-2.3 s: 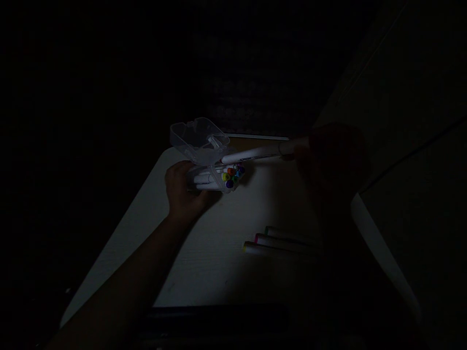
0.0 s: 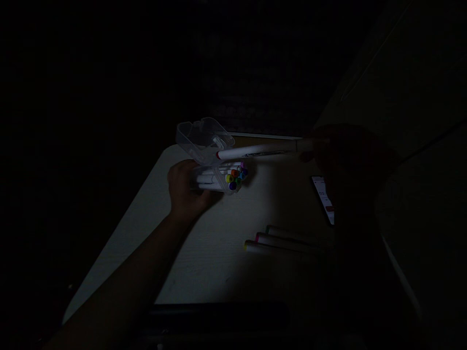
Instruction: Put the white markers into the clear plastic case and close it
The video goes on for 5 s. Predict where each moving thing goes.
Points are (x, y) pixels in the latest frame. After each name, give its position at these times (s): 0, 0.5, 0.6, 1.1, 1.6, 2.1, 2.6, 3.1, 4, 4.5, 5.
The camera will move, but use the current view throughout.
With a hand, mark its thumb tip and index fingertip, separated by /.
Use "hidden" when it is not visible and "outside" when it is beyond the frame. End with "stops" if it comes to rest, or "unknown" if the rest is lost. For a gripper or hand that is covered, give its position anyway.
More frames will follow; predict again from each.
white marker with red cap: (270, 149) (276, 151) (277, 151) (249, 158) (239, 161) (238, 161) (238, 161) (238, 161) hidden hidden (241, 160)
white marker with green cap: (294, 235) (294, 235) (294, 235) (294, 235) (294, 235) (288, 231) (282, 228) (283, 195) (274, 152) (244, 165) (235, 165)
right hand: (316, 142)/(309, 140) (314, 143)/(307, 141) (310, 143)/(304, 141) (277, 163)/(269, 155) (265, 206)/(260, 197) (268, 229)/(259, 216) (265, 224)/(263, 215) (278, 180)/(267, 171) (295, 148)/(295, 137) (270, 169)/(262, 162) (266, 218)/(263, 208)

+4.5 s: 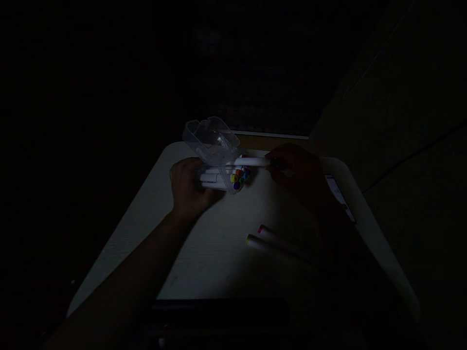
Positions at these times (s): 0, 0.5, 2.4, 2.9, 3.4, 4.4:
white marker with green cap: (247, 162) (237, 164) (233, 166) hidden hidden hidden
white marker with pink cap: (289, 243) (289, 243) hidden (287, 144) (284, 144) (237, 167)
right hand: (271, 167)/(263, 160) (267, 215)/(264, 205) unknown

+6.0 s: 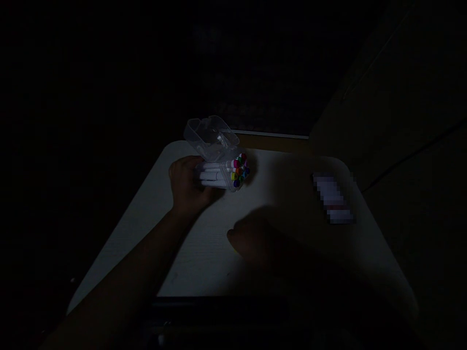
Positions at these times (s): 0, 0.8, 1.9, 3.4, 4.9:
white marker with yellow cap: hidden (274, 175) (285, 154) (270, 153) (248, 162)
right hand: (241, 243)/(241, 244) (284, 169)/(278, 146) (296, 155)/(297, 138) (282, 151)/(280, 142) (265, 164)/(258, 162)

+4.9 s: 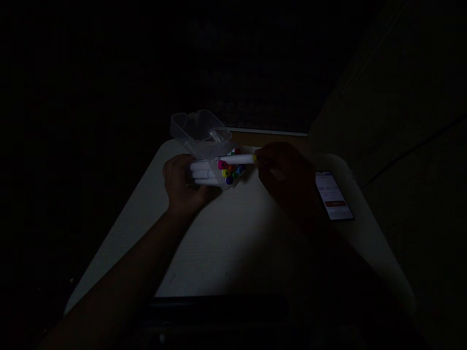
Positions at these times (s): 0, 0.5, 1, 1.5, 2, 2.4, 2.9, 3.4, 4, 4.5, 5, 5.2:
clear plastic marker case with hinged lid: (210, 165) (211, 164) (212, 164) (222, 166) (225, 164) (225, 159) (244, 163) (248, 163) (243, 162) stops
white marker with red cap: hidden hidden (231, 150) (240, 150) (239, 138) (238, 133) (261, 139) (266, 146) hidden hidden hidden hidden
white marker with green cap: hidden hidden (222, 155) (230, 152) (228, 139) (227, 134) (251, 140) (256, 146) hidden hidden hidden hidden
white marker with pink cap: (221, 165) (211, 165) (201, 164) (204, 157) (205, 142) (205, 136) (229, 141) (234, 143) hidden hidden hidden hidden
white marker with yellow cap: (236, 159) (221, 158) (212, 158) (218, 153) (217, 140) (217, 133) (240, 139) (246, 143) hidden hidden hidden hidden
right hand: (258, 162)/(251, 160) (247, 176)/(232, 172) (254, 166)/(255, 138) (245, 174)/(250, 137) (239, 175)/(242, 140) (239, 170)/(241, 135) (241, 173)/(260, 122) (248, 186)/(285, 105) (238, 179)/(240, 134) (241, 172)/(232, 139) (241, 176)/(231, 136) (246, 170)/(231, 137)

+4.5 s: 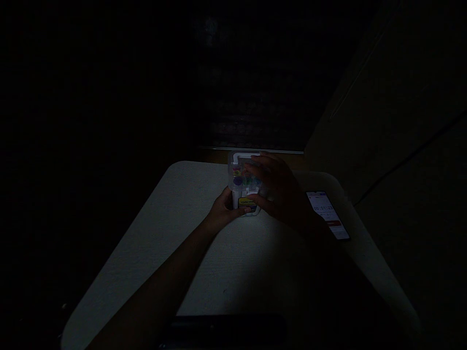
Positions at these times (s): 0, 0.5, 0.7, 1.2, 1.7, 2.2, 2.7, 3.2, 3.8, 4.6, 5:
right hand: (250, 194)/(243, 168) (249, 197)/(242, 166) (253, 192)/(242, 167) (249, 190)/(247, 170) (254, 191)/(248, 168) (255, 189)/(249, 166) (252, 190)/(249, 166) (257, 192)/(248, 166) (254, 193)/(249, 166) (256, 186)/(249, 175) (256, 190)/(252, 172)

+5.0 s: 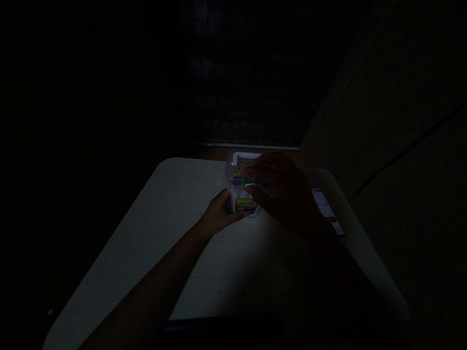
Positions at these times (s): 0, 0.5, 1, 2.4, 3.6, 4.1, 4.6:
left hand: (248, 212)/(242, 194) (245, 215)/(243, 196) (208, 184)/(214, 186) (247, 216)/(241, 191) stops
right hand: (248, 188)/(244, 168) (252, 194)/(256, 150) (279, 175)/(278, 146) (253, 191)/(241, 163) (258, 190)/(239, 164) (254, 191)/(237, 166) (254, 192)/(244, 164)

